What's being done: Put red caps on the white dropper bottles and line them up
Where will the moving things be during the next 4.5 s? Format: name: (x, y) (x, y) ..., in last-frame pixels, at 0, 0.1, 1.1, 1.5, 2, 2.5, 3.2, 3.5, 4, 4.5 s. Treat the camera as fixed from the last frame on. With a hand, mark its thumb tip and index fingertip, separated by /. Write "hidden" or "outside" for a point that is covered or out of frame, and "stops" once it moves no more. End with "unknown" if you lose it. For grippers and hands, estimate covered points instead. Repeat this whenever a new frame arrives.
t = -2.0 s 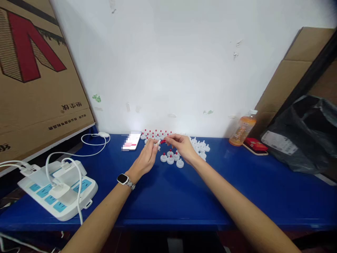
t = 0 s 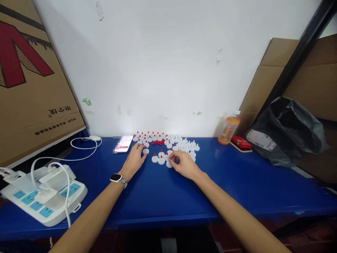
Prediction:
white dropper nozzle: (176, 161) (176, 159) (147, 151) (146, 151) (148, 150) (155, 152) (155, 152) (152, 151) (150, 150) (147, 149)
small red cap: hidden hidden hidden (158, 141) (161, 143) (159, 146) (158, 147) (154, 145) (151, 145) (149, 145)
left hand: (148, 152)/(147, 146) (146, 149)/(144, 141) (152, 151)/(151, 150) (152, 152)/(152, 150) (153, 151)/(152, 147) (158, 155)/(159, 151) (159, 155)/(160, 150) (156, 153)/(156, 146) (144, 156)/(141, 157) (144, 157)/(146, 156)
right hand: (172, 161)/(169, 162) (172, 158)/(170, 160) (161, 143)/(161, 144) (159, 143)/(160, 143) (164, 142)/(161, 142) (159, 146)/(159, 148) (159, 146)/(161, 149) (155, 145)/(156, 150) (153, 146)/(151, 146) (152, 148)/(147, 144)

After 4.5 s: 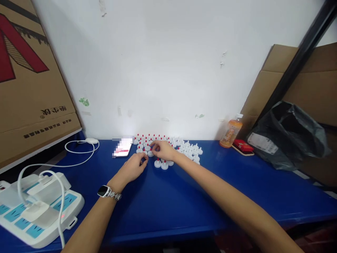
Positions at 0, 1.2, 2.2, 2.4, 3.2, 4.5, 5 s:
white dropper nozzle: hidden (193, 167) (175, 157) (166, 154) (156, 151) (166, 156) (166, 157)
small red cap: hidden hidden hidden hidden (162, 146) (169, 151) (168, 152)
left hand: (147, 161)/(148, 161) (163, 159)/(165, 153) (167, 160)/(170, 153) (170, 159)/(170, 148) (160, 154)/(159, 151) (170, 159)/(169, 158) (169, 160)/(168, 161)
right hand: (155, 152)/(150, 148) (193, 160)/(190, 152) (177, 155)/(174, 155) (170, 150)/(168, 151) (164, 145)/(164, 146) (170, 149)/(171, 150) (168, 150)/(168, 155)

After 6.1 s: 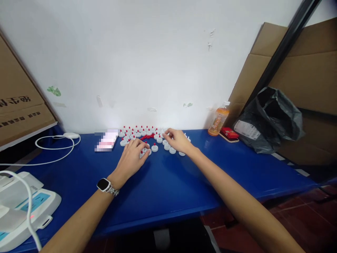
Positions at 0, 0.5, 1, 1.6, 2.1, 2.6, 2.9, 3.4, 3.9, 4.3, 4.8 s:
white dropper nozzle: (166, 141) (154, 147) (137, 146) (139, 146) (148, 151) (148, 149) (147, 147) (153, 148) (157, 148) stops
white dropper nozzle: hidden hidden hidden hidden hidden hidden hidden hidden hidden (172, 151) (145, 136)
small red cap: hidden hidden (149, 137) (148, 134) (151, 145) (151, 145) (151, 142) (157, 142) stops
left hand: (150, 151)/(150, 150) (156, 153)/(154, 146) (141, 145)/(140, 148) (144, 145)/(143, 148) (151, 153)/(153, 152) (151, 152)/(152, 150) (151, 149)/(150, 140) (155, 153)/(153, 135) (151, 155)/(157, 147) (152, 155)/(159, 149) (150, 139)/(149, 137)
right hand: (163, 137)/(164, 139) (157, 144)/(157, 145) (148, 137)/(149, 137) (147, 134)/(148, 134) (150, 144)/(152, 144) (149, 144)/(152, 147) (153, 142)/(151, 147) (158, 141)/(160, 143) (158, 145)/(156, 145) (173, 150)/(172, 151) (157, 131)/(154, 129)

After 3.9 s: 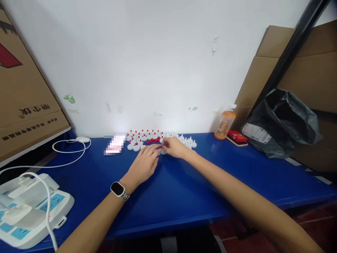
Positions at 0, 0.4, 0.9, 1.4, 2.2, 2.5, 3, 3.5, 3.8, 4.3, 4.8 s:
white dropper nozzle: hidden (178, 155) (152, 140) (143, 144) (147, 145) (154, 149) (157, 152) (157, 152) (157, 153) (156, 151) (166, 157)
small red cap: hidden hidden hidden (152, 140) (156, 139) (159, 144) (162, 148) (161, 146) (160, 147) (160, 147) (166, 152)
left hand: (158, 158)/(164, 150) (159, 158)/(165, 152) (156, 142)/(156, 140) (147, 145)/(146, 147) (151, 147)/(151, 146) (158, 151)/(157, 146) (160, 156)/(160, 147) (160, 156)/(159, 152) (160, 156)/(160, 153) (161, 154)/(160, 153) (156, 156)/(155, 152)
right hand: (165, 148)/(162, 148) (180, 153)/(179, 154) (164, 134)/(161, 132) (157, 140)/(154, 141) (155, 140)/(158, 140) (160, 144)/(162, 144) (162, 148)/(164, 149) (162, 144)/(163, 147) (159, 146)/(161, 150) (161, 145)/(160, 152) (164, 153)/(165, 155)

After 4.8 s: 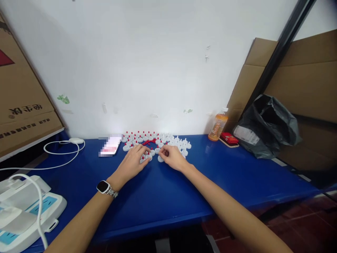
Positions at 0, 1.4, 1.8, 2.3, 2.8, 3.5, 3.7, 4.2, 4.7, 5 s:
white dropper nozzle: hidden (142, 149) (140, 149) (151, 151) (151, 152) (166, 149) (164, 155) hidden hidden hidden
white dropper nozzle: hidden hidden hidden hidden hidden hidden hidden (174, 147) (162, 148) (140, 147)
small red cap: hidden (150, 142) (147, 142) (155, 143) (152, 147) (166, 144) (164, 150) hidden hidden hidden
left hand: (151, 157)/(150, 153) (146, 151)/(147, 146) (144, 151)/(145, 147) (155, 155)/(155, 148) (154, 155)/(156, 147) (157, 159)/(159, 149) (162, 165)/(165, 154) (161, 165)/(162, 156) (164, 158)/(164, 144) (145, 150)/(144, 150)
right hand: (159, 154)/(160, 156) (152, 143)/(152, 144) (150, 143)/(149, 144) (156, 143)/(156, 143) (153, 146)/(153, 150) (167, 146)/(167, 147) (166, 152)/(163, 151) (173, 147)/(172, 144) (166, 147)/(164, 147) (156, 138)/(154, 140)

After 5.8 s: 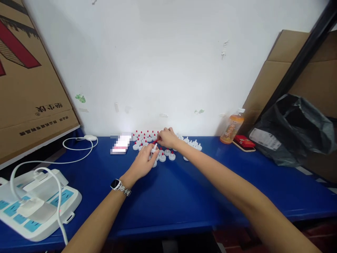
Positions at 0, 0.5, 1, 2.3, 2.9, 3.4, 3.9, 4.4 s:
white dropper nozzle: (154, 149) (163, 157) (162, 156) (167, 152) (179, 151) hidden hidden hidden
white dropper nozzle: hidden hidden hidden hidden hidden (188, 157) (161, 151) (152, 149)
small red cap: (157, 141) (169, 152) (167, 153) (171, 146) (180, 145) hidden hidden hidden
left hand: (159, 150)/(158, 152) (167, 159)/(166, 159) (164, 158)/(162, 161) (172, 157)/(169, 150) (172, 161)/(176, 155) (172, 163)/(175, 160) (163, 155)/(164, 148) (154, 152)/(155, 146)
right hand: (159, 141)/(159, 142) (169, 154)/(168, 155) (169, 155)/(167, 155) (172, 149)/(169, 147) (182, 147)/(181, 149) (188, 152)/(189, 153) (168, 143)/(165, 146) (160, 142)/(159, 140)

